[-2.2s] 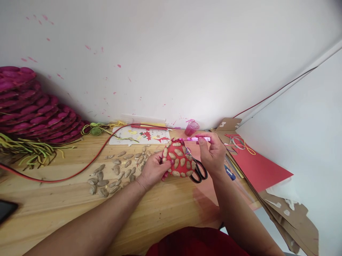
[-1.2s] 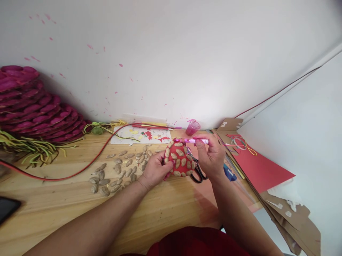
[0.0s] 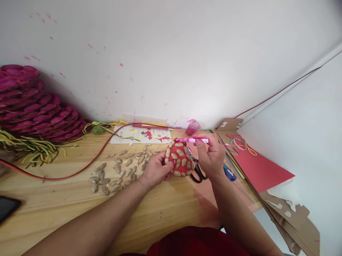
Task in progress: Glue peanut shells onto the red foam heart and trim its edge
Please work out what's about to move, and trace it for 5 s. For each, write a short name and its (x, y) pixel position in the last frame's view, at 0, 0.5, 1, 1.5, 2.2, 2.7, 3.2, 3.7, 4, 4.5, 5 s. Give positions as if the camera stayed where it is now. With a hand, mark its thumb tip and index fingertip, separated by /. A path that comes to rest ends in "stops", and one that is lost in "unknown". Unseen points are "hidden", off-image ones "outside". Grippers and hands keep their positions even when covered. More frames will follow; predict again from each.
right hand: (198, 139)/(195, 138) (200, 139)/(197, 137) (201, 139)/(197, 138) (200, 140)/(197, 139) (200, 140)/(197, 139) (203, 140)/(200, 138) (201, 141)/(197, 139) (201, 143)/(198, 141) (200, 147)/(197, 143) (197, 150)/(194, 146) (202, 145)/(199, 141)

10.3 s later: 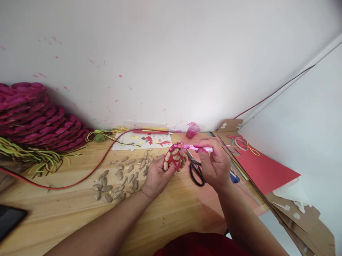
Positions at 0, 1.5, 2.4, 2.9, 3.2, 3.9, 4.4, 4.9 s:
pink and white paintbrush: (195, 148) (198, 144) (198, 146) (197, 146) (197, 146) (201, 144) (197, 145) (198, 147)
right hand: (202, 148)/(197, 147) (203, 145)/(198, 143) (201, 146)/(198, 145) (202, 145)/(198, 144) (203, 144)/(200, 144) (206, 143)/(202, 142) (204, 146)/(199, 144) (204, 147)/(199, 146)

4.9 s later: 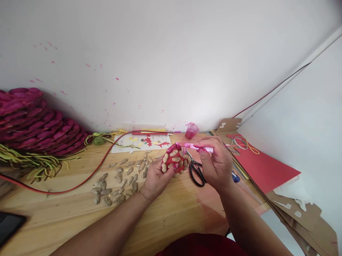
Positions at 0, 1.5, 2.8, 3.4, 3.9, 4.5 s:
pink and white paintbrush: (196, 147) (194, 144) (196, 126) (199, 128) (192, 145) (182, 150)
left hand: (176, 164)/(181, 161) (175, 164)/(177, 165) (177, 161)/(173, 164) (176, 161)/(174, 160) (176, 162)/(174, 164) (175, 163)/(178, 163)
right hand: (202, 148)/(196, 147) (200, 143)/(196, 141) (195, 124)/(195, 127) (203, 123)/(200, 126) (196, 139)/(194, 141) (185, 150)/(183, 148)

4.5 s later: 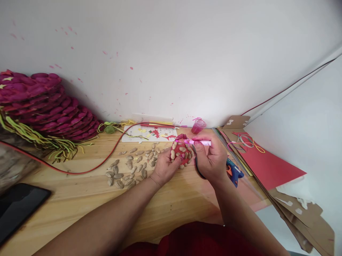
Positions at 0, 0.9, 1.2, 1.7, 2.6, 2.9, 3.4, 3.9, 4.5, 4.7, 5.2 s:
pink and white paintbrush: (193, 142) (193, 146) (192, 145) (194, 144) (191, 148) (191, 149) (190, 152) (189, 151) (189, 152) (188, 153) (186, 152)
left hand: (183, 155)/(186, 155) (183, 155)/(186, 155) (183, 155)/(184, 155) (183, 155)/(184, 157) (183, 155)/(183, 160) (183, 155)/(183, 159) (182, 155)/(183, 157) (182, 156)/(179, 161) stops
right hand: (197, 142)/(194, 140) (194, 146)/(192, 146) (193, 145)/(191, 145) (195, 144)/(193, 144) (193, 148)/(191, 148) (191, 149)/(189, 149) (191, 151)/(189, 151) (191, 152)/(188, 151) (189, 152)/(186, 152) stops

